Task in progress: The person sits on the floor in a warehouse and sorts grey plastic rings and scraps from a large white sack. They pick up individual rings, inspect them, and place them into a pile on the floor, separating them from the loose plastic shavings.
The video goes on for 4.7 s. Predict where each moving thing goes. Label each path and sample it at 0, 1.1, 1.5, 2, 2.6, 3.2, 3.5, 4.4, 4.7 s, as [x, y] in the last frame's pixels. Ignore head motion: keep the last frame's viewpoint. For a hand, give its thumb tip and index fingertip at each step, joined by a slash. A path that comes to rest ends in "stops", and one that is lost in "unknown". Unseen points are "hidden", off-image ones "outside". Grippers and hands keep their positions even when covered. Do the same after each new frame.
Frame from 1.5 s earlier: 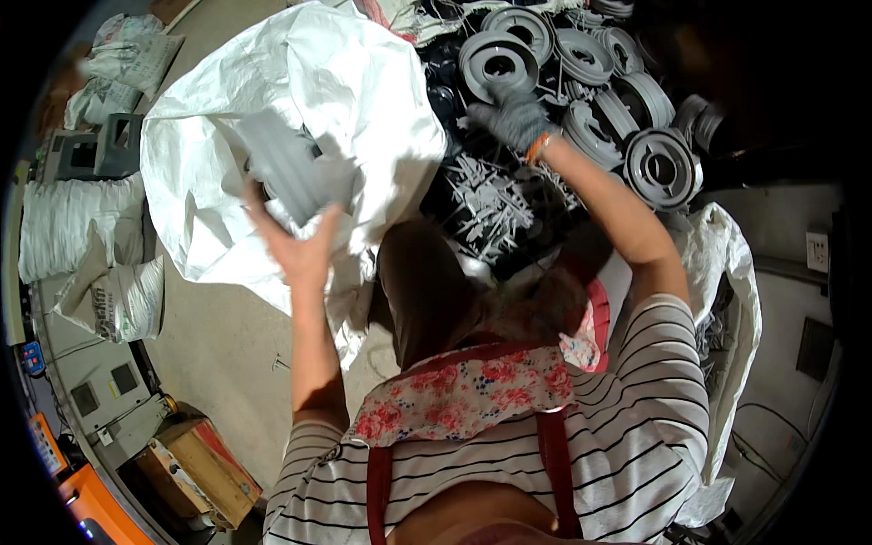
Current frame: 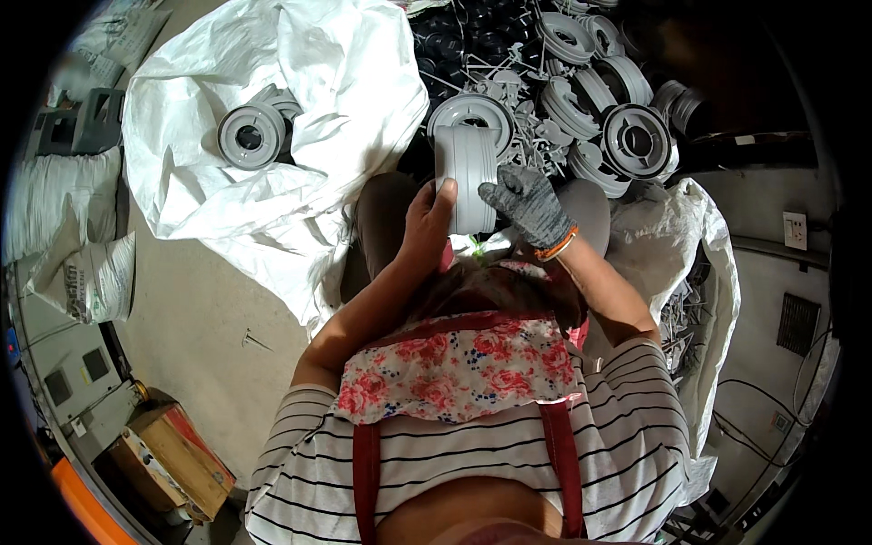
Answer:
grey plastic ring: [451, 180] [459, 193] [392, 168] [391, 161] [409, 182] [409, 171] [401, 169] [234, 156] [234, 156]
grey plastic ring: [470, 120] [470, 120] [470, 120] [470, 120] [470, 120] [470, 120] [470, 120] [472, 133] [422, 143]
grey plastic ring: [481, 180] [538, 179] [495, 226] stops
black plastic cap: hidden hidden hidden [478, 101] [431, 179] [436, 170] [436, 185] [241, 159] [241, 159]
left hand: [453, 183]/[466, 182] [446, 216]/[444, 211] [402, 188]/[401, 177] [401, 173]/[401, 166] [409, 213]/[421, 202] [427, 211]/[420, 189] [415, 223]/[401, 194] [478, 163]/[460, 143] [420, 160]/[423, 145]
right hand: [481, 189]/[496, 194] [545, 199]/[545, 178] [456, 65]/[468, 57] [465, 101]/[470, 95] [434, 207]/[418, 153] [433, 204]/[450, 186] [422, 183]/[420, 176] [463, 66]/[474, 63] [450, 161]/[453, 138]

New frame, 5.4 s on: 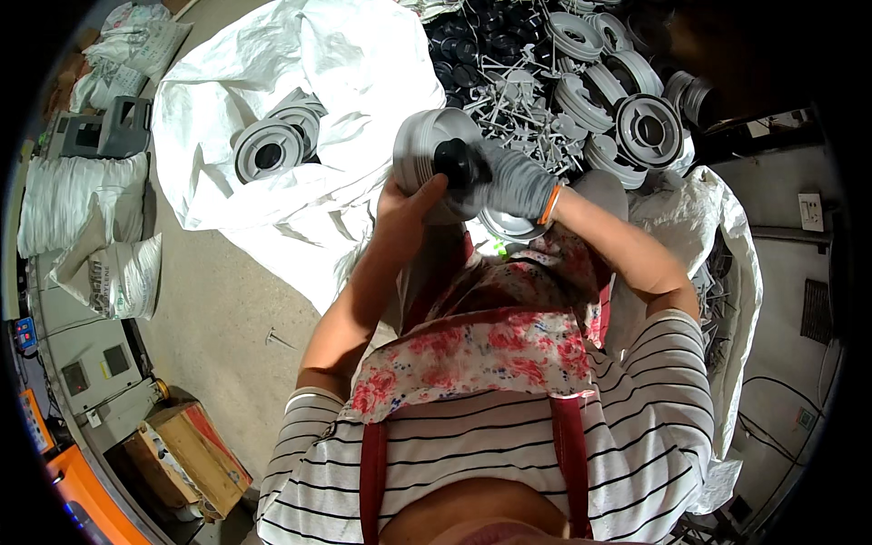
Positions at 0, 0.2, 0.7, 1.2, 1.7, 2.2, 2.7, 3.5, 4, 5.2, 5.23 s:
grey plastic ring: [436, 163] [429, 146] [296, 126] stops
grey plastic ring: [512, 223] [512, 223] [494, 185] [434, 172] [451, 160] [467, 204] [451, 180] [293, 121] [327, 137] stops
grey plastic ring: [649, 131] [649, 131] [649, 131] [649, 131] [649, 131] [649, 131] [649, 131] [639, 122] [544, 193] [451, 167] [452, 171]
black plastic cap: [456, 162] [413, 151] [304, 132] [304, 132] [304, 132] [304, 132] [304, 132] hidden hidden hidden hidden
black plastic cap: hidden hidden hidden hidden [467, 159] [474, 206] [468, 175] [287, 120] [327, 140] stops
left hand: [449, 184]/[441, 170] [451, 194]/[424, 158] [443, 172]/[437, 162] [419, 161]/[433, 163] [441, 167]/[450, 170] [445, 178]/[461, 187] [443, 179]/[452, 173] [344, 128]/[309, 105] [518, 245]/[540, 207] [447, 189]/[450, 173] [448, 193]/[451, 174]
right hand: [459, 185]/[468, 165] [458, 186]/[467, 149] [499, 167]/[514, 144] [445, 117]/[458, 89] [466, 178]/[453, 129] [480, 200]/[458, 194] [466, 184]/[458, 157] [645, 114]/[673, 101] [542, 148]/[553, 139] [464, 192]/[461, 137] [465, 193]/[459, 141]

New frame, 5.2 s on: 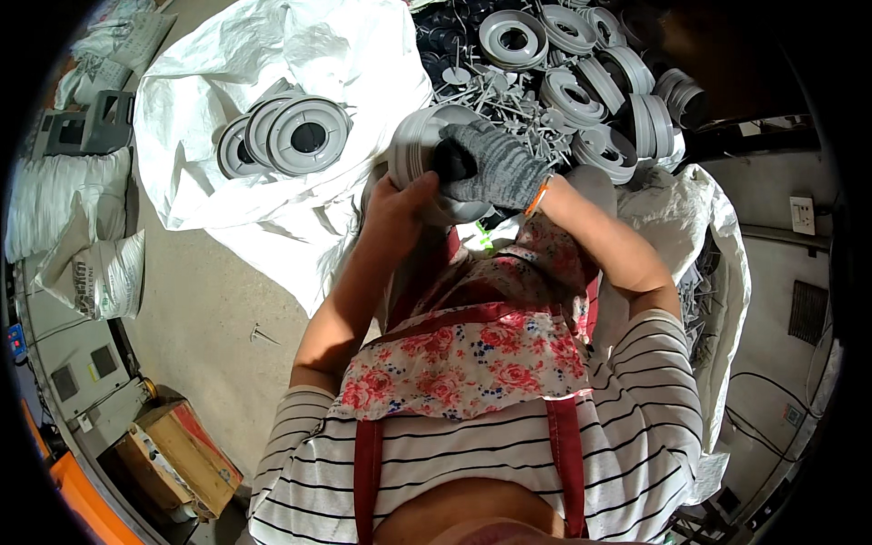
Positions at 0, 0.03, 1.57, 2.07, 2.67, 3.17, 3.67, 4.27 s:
grey plastic ring: [436, 163] [437, 167] [298, 126] [311, 145] stops
grey plastic ring: [572, 97] [572, 97] [558, 102] [441, 176] [413, 149] [431, 170] [439, 152] [295, 64]
black plastic cap: [454, 159] [454, 166] [297, 128] [310, 152] stops
black plastic cap: hidden hidden hidden hidden [449, 117] [446, 166] [464, 160] [291, 60]
left hand: [432, 186]/[435, 169] [433, 191]/[436, 171] [308, 105]/[299, 104] [444, 190]/[438, 168] [414, 159]/[411, 146] [426, 179]/[430, 165] [457, 192]/[435, 166] [324, 90]/[285, 73]
right hand: [450, 189]/[446, 131] [451, 190]/[444, 136] [540, 97]/[540, 62] [500, 118]/[503, 114] [466, 111]/[464, 100] [457, 195]/[430, 144] [452, 187]/[465, 161] [594, 152]/[592, 149]

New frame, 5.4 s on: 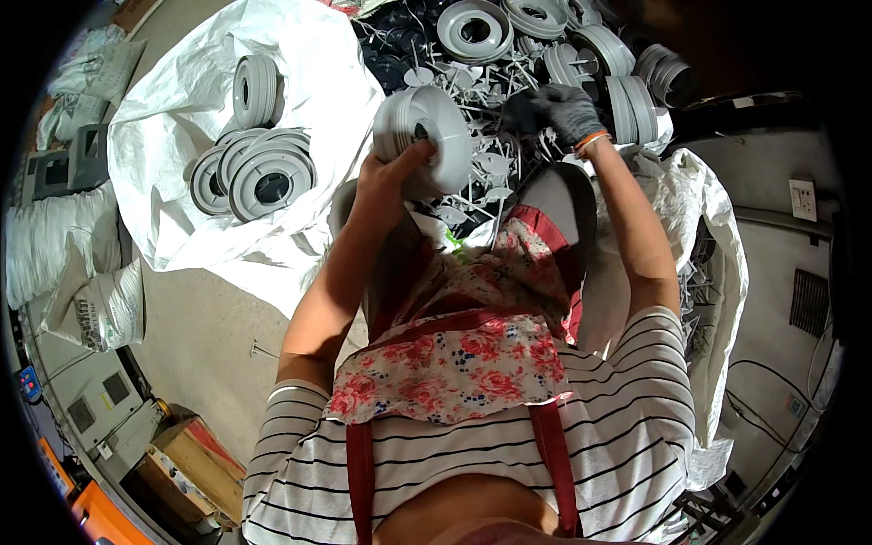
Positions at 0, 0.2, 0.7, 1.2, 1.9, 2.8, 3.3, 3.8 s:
large white woven sack: [243, 150] [243, 150] [243, 150] [243, 150] [243, 150] [164, 223] [214, 213] [228, 161]
grey plastic ring: [422, 140] [431, 155] [407, 201] [345, 175] [200, 148] [103, 194] hidden hidden
black plastic cap: [522, 113] [444, 152] [412, 207] [359, 183] [183, 156] [94, 201] hidden hidden
left hand: [424, 150]/[428, 145] [405, 154]/[425, 146] [385, 178]/[406, 174] [390, 199]/[380, 176] [271, 158]/[206, 131] unknown
right hand: [533, 109]/[536, 106] [449, 144]/[459, 122] [444, 193]/[411, 176] [393, 177]/[407, 169] [313, 105]/[339, 127] [159, 37]/[166, 17] [305, 76]/[325, 59] [355, 174]/[357, 150]

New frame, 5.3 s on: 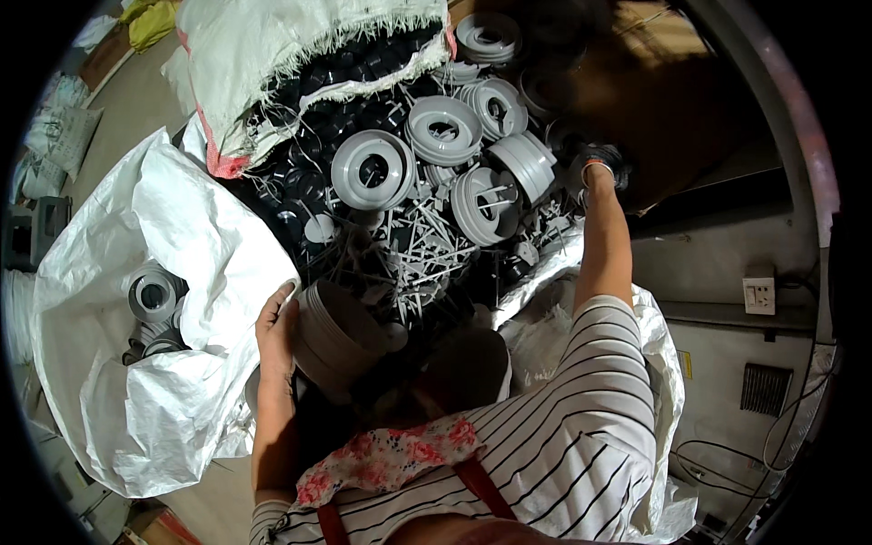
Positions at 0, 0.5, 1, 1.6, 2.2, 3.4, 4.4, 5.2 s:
large white woven sack: [157, 313] [149, 334] [160, 308] [172, 297] [164, 301] [166, 300] [152, 346] [157, 355]
grey plastic ring: [372, 170] [372, 170] [372, 170] [334, 192] [294, 221] stops
grey plastic ring: [443, 131] [443, 131] [443, 131] [397, 165] [317, 260] [317, 260] hidden hidden
grey plastic ring: [597, 170] [459, 273] [400, 342] stops
grey plastic ring: [488, 37] [488, 37] [488, 37] [488, 37] [488, 37] [501, 109] hidden hidden
left hand: [291, 300]/[294, 285] [261, 297]/[273, 289] [265, 300]/[275, 295] [273, 301]/[282, 294] [263, 298]/[271, 290] [265, 301]/[269, 295] [310, 301]/[290, 291] [203, 317]/[213, 315]
right hand: [568, 149]/[586, 140] [486, 275]/[494, 206] [490, 101]/[516, 79] [465, 134]/[467, 123] [446, 80]/[452, 58] [494, 83]/[517, 53] [343, 148]/[355, 131] [346, 204]/[331, 193]

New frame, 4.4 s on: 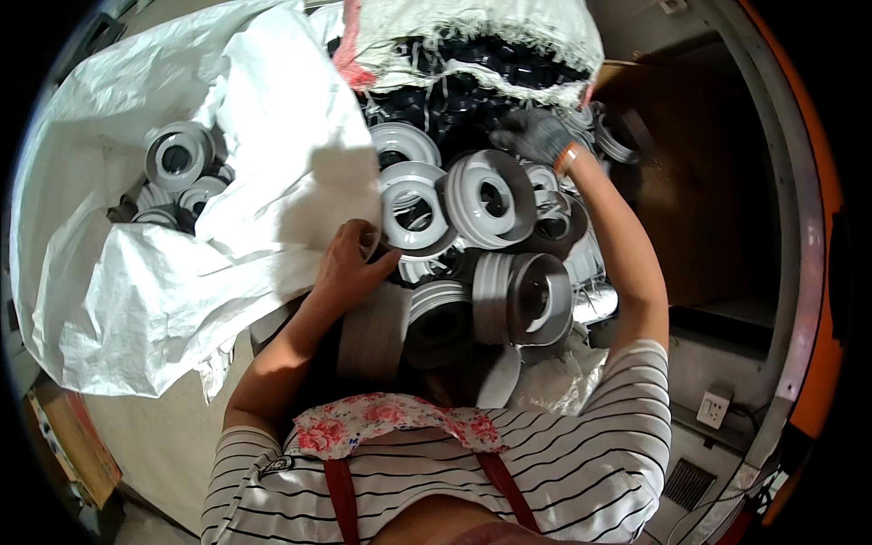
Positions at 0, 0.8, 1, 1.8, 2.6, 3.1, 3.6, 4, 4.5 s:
large white woven sack: [191, 204] [172, 215] [177, 210] [148, 217] stops
grey plastic ring: [401, 147] [401, 147] [401, 147] [401, 147] [401, 147] [401, 147] [401, 147] [371, 169] [389, 168]
grey plastic ring: [413, 208] [413, 208] [413, 208] [391, 188] [326, 206] [329, 216] [214, 136] [156, 169] [156, 169]
black plastic cap: hidden hidden hidden [434, 260] [344, 210] [350, 218] [232, 186] [156, 169] [156, 169]
left hand: [393, 251]/[369, 229] [256, 202]/[259, 204] [286, 232]/[279, 238] [383, 240]/[425, 235] [277, 323]/[299, 281] [274, 330]/[300, 306] [212, 285]/[154, 230] [405, 229]/[400, 188] [412, 209]/[417, 188]
right hand: [494, 136]/[505, 127] [449, 178]/[437, 158] [466, 196]/[466, 191] [448, 297]/[439, 280] [301, 324]/[348, 234] [303, 333]/[343, 250] [317, 269]/[324, 226] [420, 181]/[420, 166] [499, 150]/[506, 140]

